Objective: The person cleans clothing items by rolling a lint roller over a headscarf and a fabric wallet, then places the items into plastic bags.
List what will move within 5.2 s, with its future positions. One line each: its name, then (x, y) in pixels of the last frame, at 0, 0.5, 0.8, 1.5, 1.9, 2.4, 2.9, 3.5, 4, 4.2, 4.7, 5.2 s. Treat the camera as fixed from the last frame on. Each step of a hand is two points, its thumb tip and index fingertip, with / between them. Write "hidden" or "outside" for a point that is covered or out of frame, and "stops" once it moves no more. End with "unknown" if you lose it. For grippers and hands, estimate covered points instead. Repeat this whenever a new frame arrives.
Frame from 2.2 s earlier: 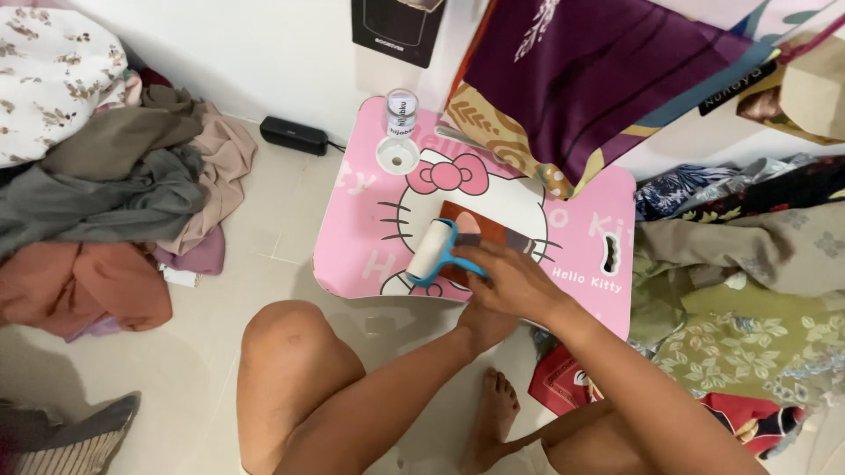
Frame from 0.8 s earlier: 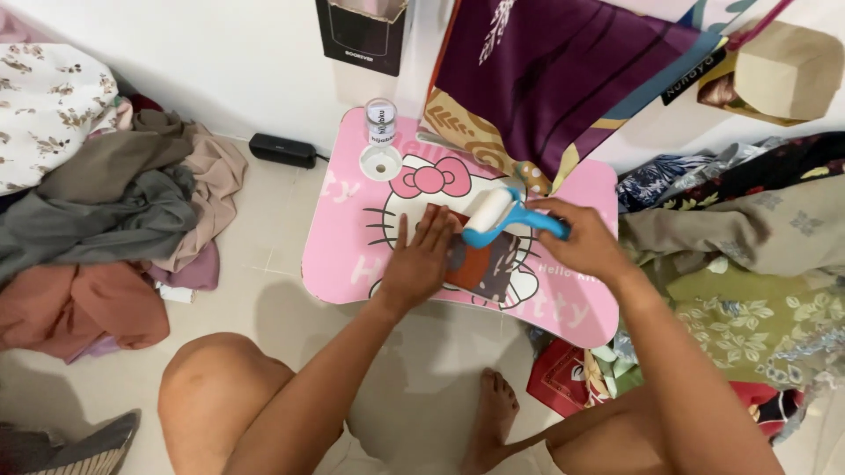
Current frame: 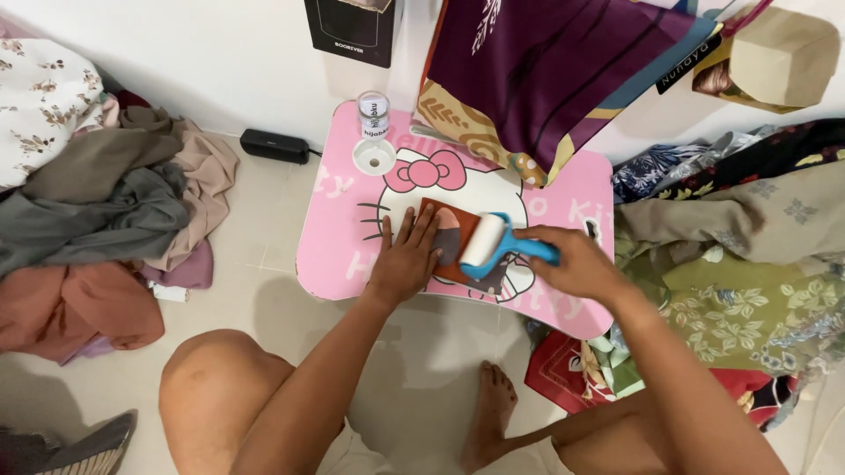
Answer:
blue lint roller: (498, 245) (509, 270) (506, 250) (517, 243) (487, 261) (514, 235) (532, 252) (501, 274) (470, 267) (498, 277) (488, 232) (538, 237)
left hand: (440, 251)/(436, 218) (440, 251)/(436, 218) (439, 251)/(436, 217) (440, 252)/(434, 217) (440, 251)/(434, 218) (440, 251)/(434, 216) (441, 250)/(435, 215) (440, 251)/(434, 216) (439, 250)/(434, 215) (440, 250)/(434, 215) (441, 251)/(435, 216) (463, 257)/(455, 221)
right hand: (536, 266)/(517, 242) (546, 289)/(526, 267) (545, 266)/(528, 245) (552, 262)/(535, 243) (523, 280)/(502, 258) (549, 256)/(533, 232) (566, 265)/(549, 245) (535, 292)/(515, 270) (506, 285)/(484, 262) (534, 295)/(513, 273) (524, 253)/(508, 230) (580, 257)/(564, 232)

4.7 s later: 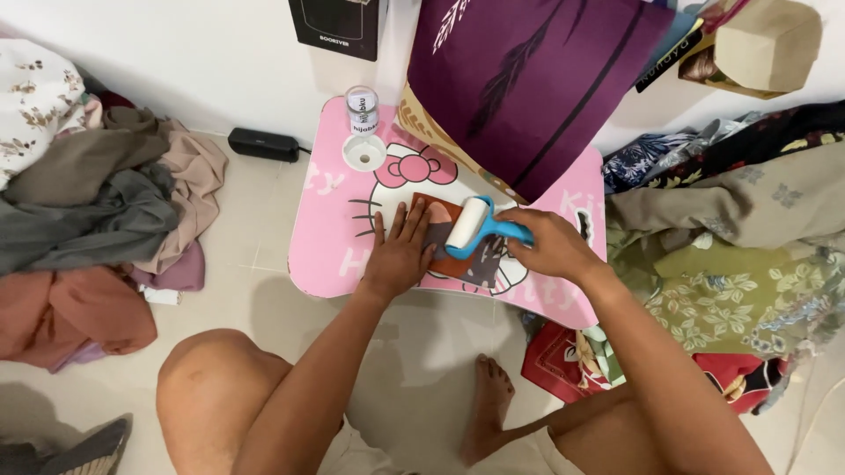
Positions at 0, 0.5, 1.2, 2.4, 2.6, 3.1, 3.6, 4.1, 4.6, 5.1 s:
blue lint roller: (481, 227) (531, 230) (447, 227) (413, 247) (415, 247) (451, 225) (431, 219) (485, 184) (477, 225) (506, 242)
left hand: (435, 247)/(428, 212) (457, 252)/(448, 216) (508, 319)/(512, 272) (498, 321)/(490, 313) (498, 321)/(491, 311) (498, 324)/(512, 273) (496, 328)/(509, 273) (467, 261)/(468, 227) (431, 249)/(427, 214) (426, 240)/(422, 208)
right hand: (518, 247)/(501, 224) (573, 249)/(557, 224) (480, 248)/(465, 223) (444, 265)/(425, 245) (446, 266)/(427, 246) (487, 243)/(468, 220) (464, 230)/(445, 212) (519, 210)/(505, 182) (511, 245)/(495, 222) (542, 263)/(522, 240)

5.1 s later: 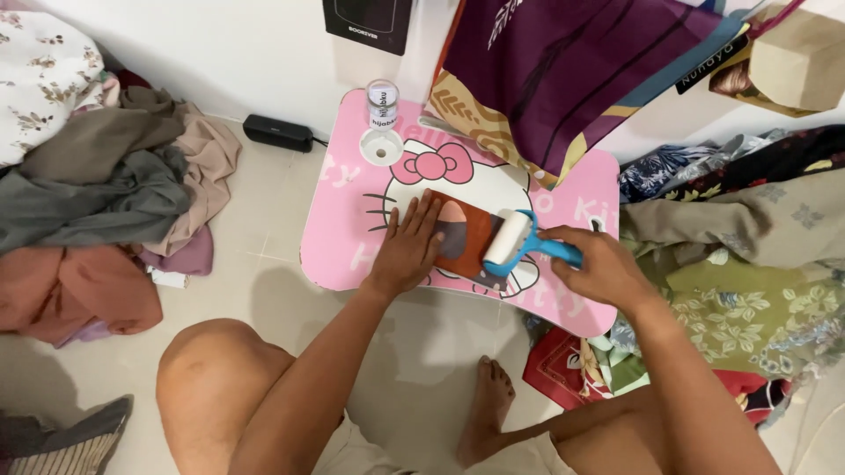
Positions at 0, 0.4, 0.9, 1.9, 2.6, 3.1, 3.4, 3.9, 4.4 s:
blue lint roller: (523, 243) (482, 264) (507, 271) (534, 250) (521, 224) (633, 212) outside outside outside
right hand: (558, 266)/(539, 242) (516, 282)/(495, 259) (541, 289)/(520, 267) (567, 265)/(551, 245) (548, 242)/(537, 218) (659, 245)/(655, 206) outside (800, 153)/(838, 124) (815, 179)/outside

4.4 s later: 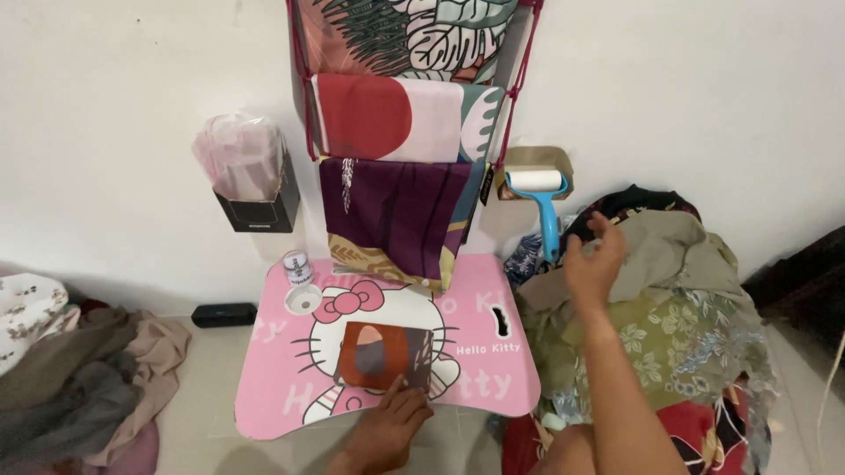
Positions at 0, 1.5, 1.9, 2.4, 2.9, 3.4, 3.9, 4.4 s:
white hijabku label: hidden hidden hidden (309, 249) (391, 267) (398, 304) (406, 330) (396, 329)
left hand: (415, 425)/(427, 409) (297, 264)/(295, 258) (304, 253)/(302, 249) (299, 243)/(301, 236) (391, 281)/(391, 281) (377, 316)/(370, 291) (374, 357)/(377, 330) (378, 395)/(374, 337)
right hand: (574, 238)/(592, 215) (477, 299)/(467, 291) (470, 284)/(458, 290) (467, 275)/(462, 269) (402, 276)/(408, 266) (410, 306)/(410, 295) (415, 327)/(408, 320) (407, 335)/(403, 324)

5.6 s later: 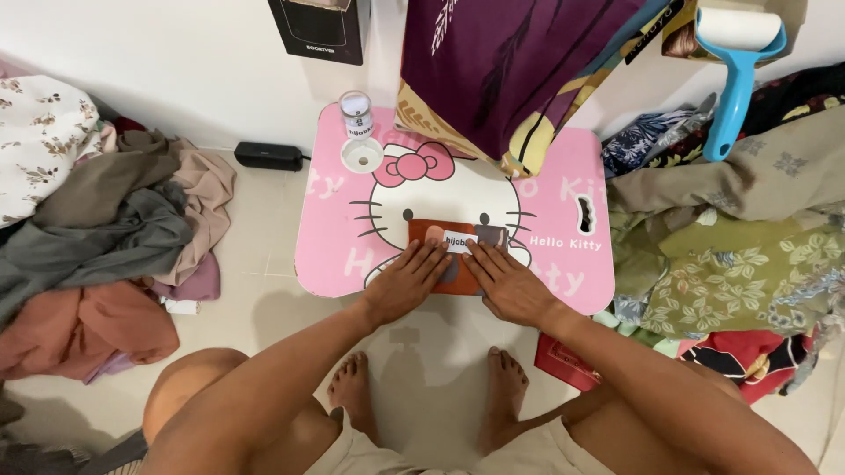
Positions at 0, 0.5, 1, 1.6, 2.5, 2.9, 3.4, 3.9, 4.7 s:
folded orange and gray patterned fabric: (457, 257) (456, 256) (457, 251) (460, 248) (462, 242) (459, 242) (456, 240) (452, 244) (455, 256)
left hand: (432, 275)/(451, 253) (426, 288)/(446, 251) (430, 280)/(441, 254) (424, 275)/(450, 240) (433, 254)/(444, 232) (433, 253)/(442, 231) (424, 241)/(430, 224) (420, 242)/(419, 223) (431, 214)/(436, 205)
right hand: (485, 291)/(467, 255) (491, 287)/(471, 255) (490, 281)/(474, 255) (495, 268)/(479, 255) (491, 263)/(476, 227) (482, 261)/(475, 232) (478, 247)/(473, 231) (476, 248)/(476, 232) (477, 273)/(450, 215)

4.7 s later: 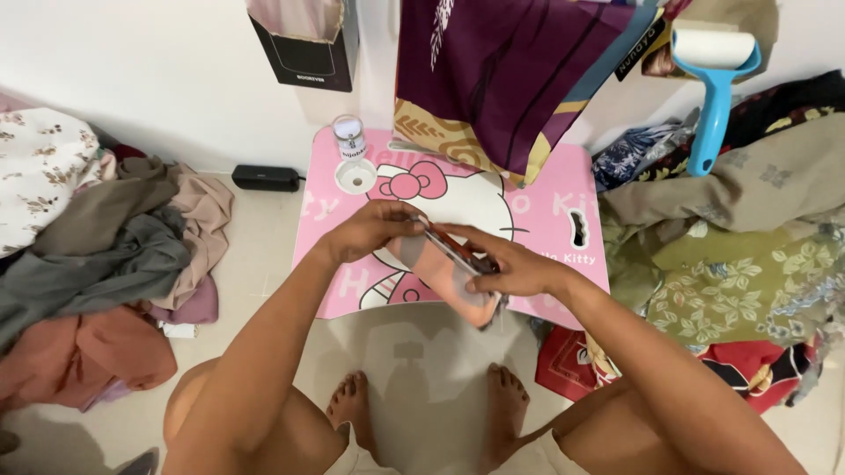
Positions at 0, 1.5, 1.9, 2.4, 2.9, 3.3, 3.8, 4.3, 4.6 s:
folded orange and gray patterned fabric: (448, 270) (514, 200) (513, 206) (514, 207) (517, 203) (522, 200) (541, 187) stops
clear plastic bag: hidden hidden hidden outside outside outside (427, 60) (462, 147) (448, 215)
left hand: (424, 229)/(428, 220) (373, 118)/(375, 89) outside outside outside outside (360, 8)/(375, 22) (408, 167)/(414, 164) (414, 168)/(419, 162)
right hand: (471, 286)/(442, 229) (497, 226)/(520, 146) (498, 234)/(513, 155) (500, 233)/(513, 156) (502, 228)/(515, 154) (508, 225)/(523, 151) (522, 211)/(549, 138) (515, 212)/(554, 126) (492, 221)/(544, 122)

